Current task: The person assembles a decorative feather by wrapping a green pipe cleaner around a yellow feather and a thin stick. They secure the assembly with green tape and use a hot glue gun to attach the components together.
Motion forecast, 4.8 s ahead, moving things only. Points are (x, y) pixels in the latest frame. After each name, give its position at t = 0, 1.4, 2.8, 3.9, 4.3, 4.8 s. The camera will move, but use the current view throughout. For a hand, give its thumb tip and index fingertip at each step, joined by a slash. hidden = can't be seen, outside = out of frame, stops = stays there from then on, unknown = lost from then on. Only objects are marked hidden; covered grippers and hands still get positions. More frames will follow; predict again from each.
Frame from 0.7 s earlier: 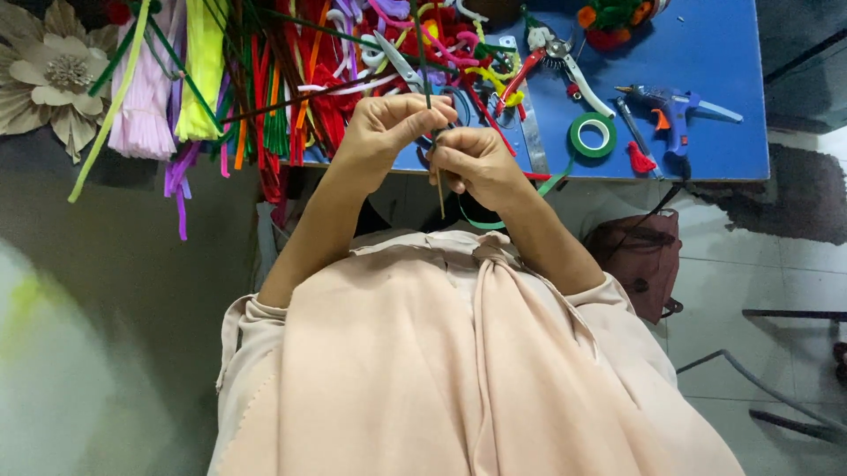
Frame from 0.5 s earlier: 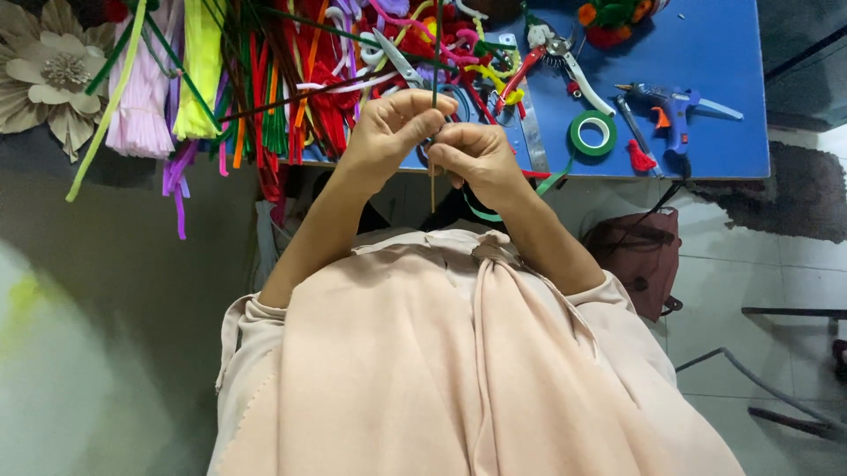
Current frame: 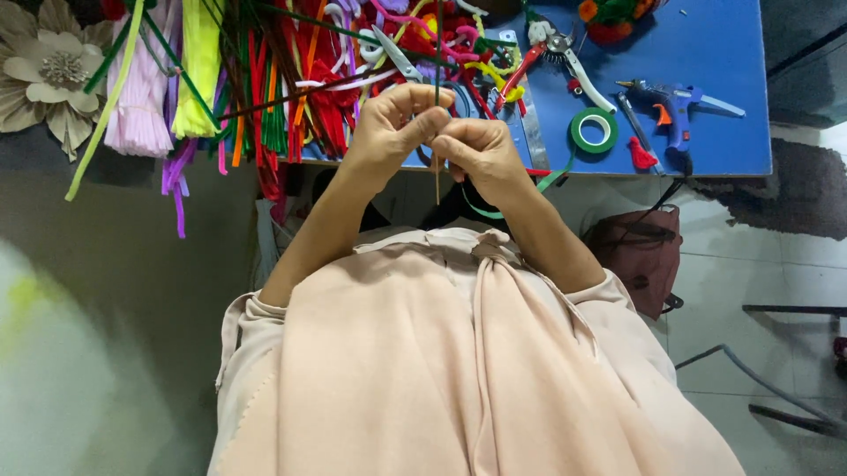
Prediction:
green-wrapped stick with yellow feather tip: (438, 77) (427, 74) (435, 75) (428, 71) (431, 68) (423, 57)
left hand: (439, 115)/(448, 100) (435, 107)/(452, 110) (451, 119)/(448, 123) stops

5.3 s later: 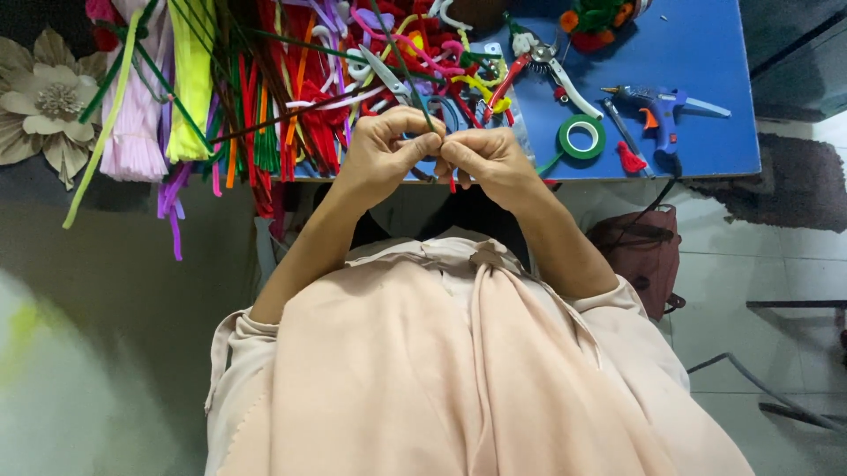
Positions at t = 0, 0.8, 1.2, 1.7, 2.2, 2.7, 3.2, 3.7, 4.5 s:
green-wrapped stick with yellow feather tip: (404, 71) (377, 64) (254, 62) (280, 114) (299, 132) (287, 159) (269, 169) (265, 167) (272, 149)
blue hot glue gun: (659, 104) (659, 104) (659, 104) (659, 104) (688, 103) (584, 156) (497, 180) stops
left hand: (436, 135)/(443, 133) (446, 148)/(446, 156) (446, 130)/(444, 121) (438, 140)/(439, 137) (437, 152)/(440, 150) (434, 147)/(434, 141) (421, 141)/(429, 140) (419, 142)/(428, 143) (420, 141)/(432, 152)
right hand: (444, 146)/(433, 157) (466, 147)/(465, 149) (462, 166)/(462, 166) (680, 135)/(671, 134) (664, 128)/(672, 130) (562, 161)/(560, 168) (481, 196)/(492, 196) (480, 195)/(493, 191) (478, 198)/(496, 185)

